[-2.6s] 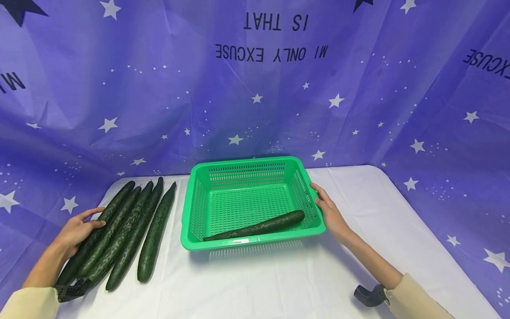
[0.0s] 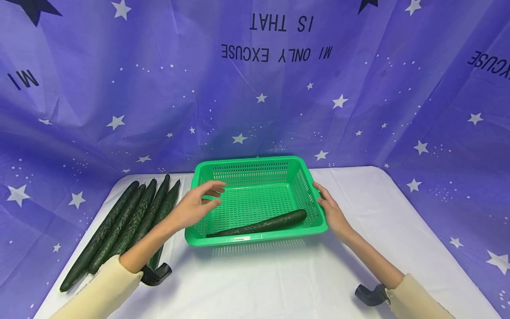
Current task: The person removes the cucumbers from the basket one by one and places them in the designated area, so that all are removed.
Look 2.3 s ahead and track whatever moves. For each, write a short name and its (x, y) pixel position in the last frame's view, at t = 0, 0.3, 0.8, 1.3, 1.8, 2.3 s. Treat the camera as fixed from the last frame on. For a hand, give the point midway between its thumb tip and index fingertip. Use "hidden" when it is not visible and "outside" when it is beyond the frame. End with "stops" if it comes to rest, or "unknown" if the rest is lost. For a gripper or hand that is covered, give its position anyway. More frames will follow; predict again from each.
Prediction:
left hand: (222, 193) (244, 203) (260, 217) (262, 222) (264, 226) (262, 220)

